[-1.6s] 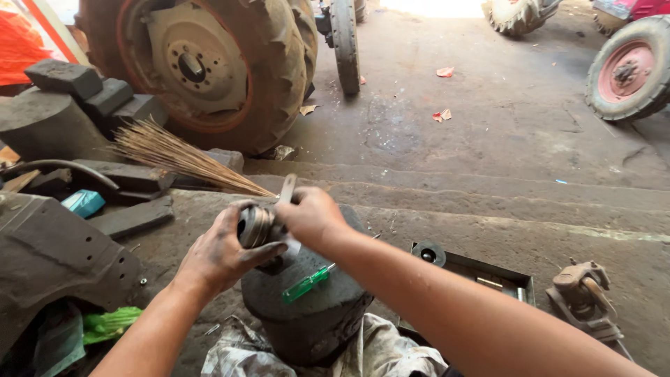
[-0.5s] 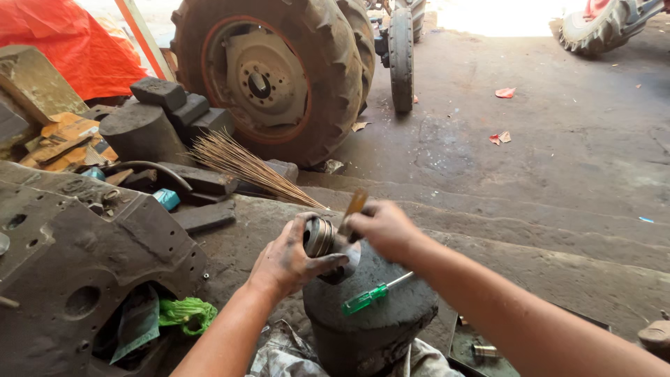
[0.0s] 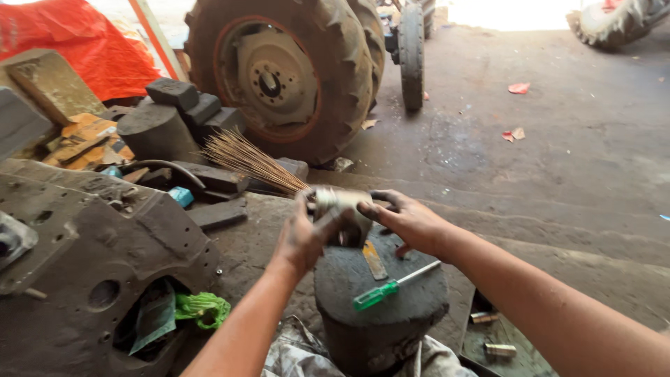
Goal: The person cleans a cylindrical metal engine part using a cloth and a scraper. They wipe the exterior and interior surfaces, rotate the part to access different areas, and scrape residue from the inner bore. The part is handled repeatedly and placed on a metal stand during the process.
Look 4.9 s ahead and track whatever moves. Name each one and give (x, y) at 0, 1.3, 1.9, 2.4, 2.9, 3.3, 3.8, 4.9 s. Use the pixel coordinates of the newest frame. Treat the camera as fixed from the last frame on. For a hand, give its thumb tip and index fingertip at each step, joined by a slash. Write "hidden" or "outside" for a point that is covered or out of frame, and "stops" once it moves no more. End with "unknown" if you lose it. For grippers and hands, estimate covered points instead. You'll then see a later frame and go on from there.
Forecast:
cylindrical metal piston: (340, 215) (341, 199) (341, 210) (348, 211) (354, 209) (340, 215) (332, 201) (319, 206)
left hand: (345, 212)/(322, 197) (324, 195)/(319, 186) (330, 203)/(315, 188) (339, 204)/(323, 187) (334, 187)/(323, 189) (308, 180)/(335, 199) (303, 175)/(318, 178) (279, 180)/(297, 184)
right hand: (364, 207)/(373, 196) (357, 180)/(357, 192) (361, 182)/(349, 222) (371, 181)/(358, 223) (365, 189)/(365, 200) (343, 223)/(362, 181) (335, 231)/(354, 161) (325, 244)/(344, 165)

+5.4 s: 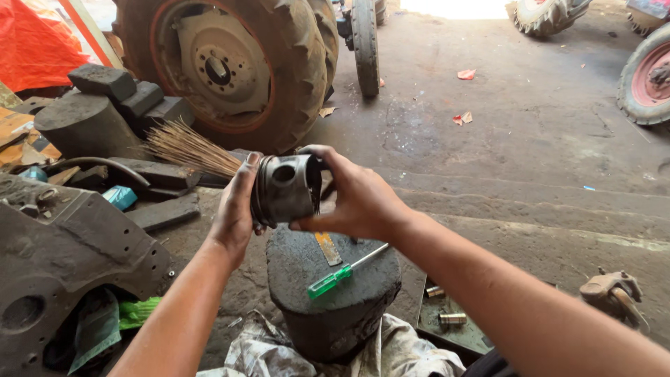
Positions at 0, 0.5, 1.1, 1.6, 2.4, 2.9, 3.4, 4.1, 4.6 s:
left hand: (244, 164)/(258, 158) (253, 158)/(277, 168) (256, 164)/(278, 167) (258, 161)/(273, 162) (263, 149)/(267, 147) (264, 156)/(274, 153) (264, 159)/(269, 155) (276, 165)/(274, 157) (260, 163)/(268, 163)
right hand: (302, 225)/(311, 149) (301, 218)/(313, 154) (295, 213)/(309, 157) (303, 224)/(311, 148) (300, 222)/(311, 135) (301, 227)/(312, 133) (289, 231)/(296, 142) (295, 182)/(296, 170) (289, 236)/(293, 158)

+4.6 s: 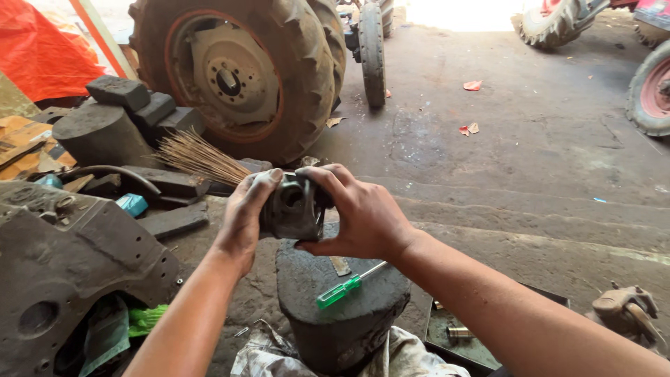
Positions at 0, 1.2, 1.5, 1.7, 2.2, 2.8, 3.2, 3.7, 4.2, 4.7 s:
right hand: (302, 246)/(307, 169) (307, 192)/(307, 198) (301, 247)/(310, 162) (296, 222)/(313, 177) (303, 239)/(317, 167) (300, 239)/(311, 161) (299, 222)/(318, 149) (303, 210)/(322, 200) (303, 240)/(315, 165) (303, 246)/(308, 163)

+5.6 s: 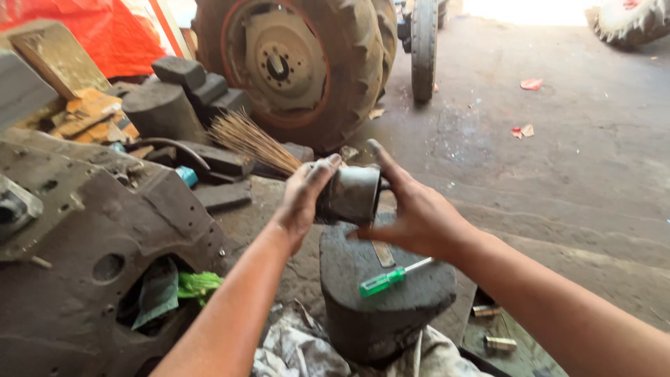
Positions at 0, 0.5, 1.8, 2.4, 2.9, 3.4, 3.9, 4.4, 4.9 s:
right hand: (355, 225)/(385, 141) (361, 211)/(390, 147) (358, 239)/(382, 145) (357, 242)/(370, 155) (354, 238)/(377, 151) (352, 238)/(374, 152) (357, 210)/(387, 148) (351, 213)/(365, 170) (367, 184)/(373, 175)

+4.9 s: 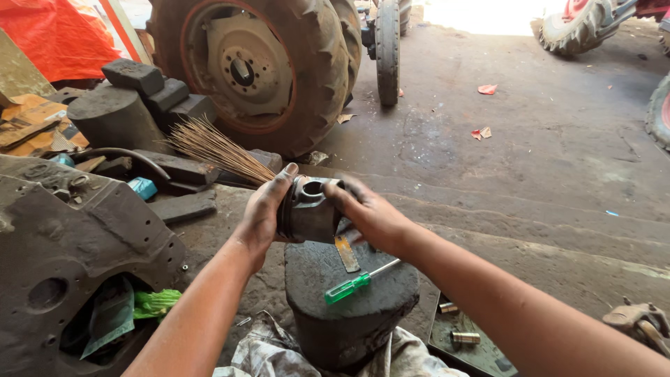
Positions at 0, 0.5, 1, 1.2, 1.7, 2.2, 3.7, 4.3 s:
right hand: (324, 191)/(333, 181) (320, 206)/(327, 200) (318, 231)/(339, 181) (316, 220)/(332, 180) (321, 201)/(331, 192) (315, 200)/(318, 194) (316, 245)/(325, 168) (318, 237)/(331, 160)

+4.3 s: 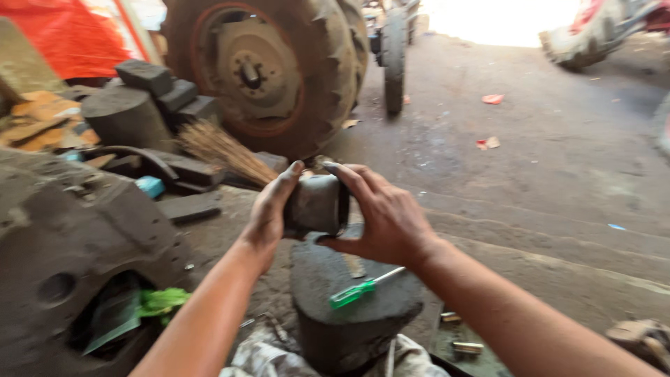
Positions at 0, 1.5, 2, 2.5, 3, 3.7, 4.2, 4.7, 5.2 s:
cylindrical metal piston: (316, 204) (326, 209) (322, 214) (328, 211) (323, 212) (327, 220) (332, 220) (325, 214) (323, 216)
left hand: (295, 168)/(311, 183) (308, 172)/(320, 188) (309, 174)/(318, 184) (311, 171)/(322, 185) (307, 172)/(319, 182) (313, 181)/(321, 200) (314, 179)/(328, 203) (306, 170)/(323, 194) (306, 178)/(321, 199)
right hand: (324, 243)/(340, 167) (335, 195)/(338, 200) (337, 203)/(330, 218) (333, 199)/(343, 193) (334, 228)/(349, 200) (347, 202)/(342, 205) (341, 209)/(330, 216) (343, 251)/(344, 183) (336, 254)/(342, 185)

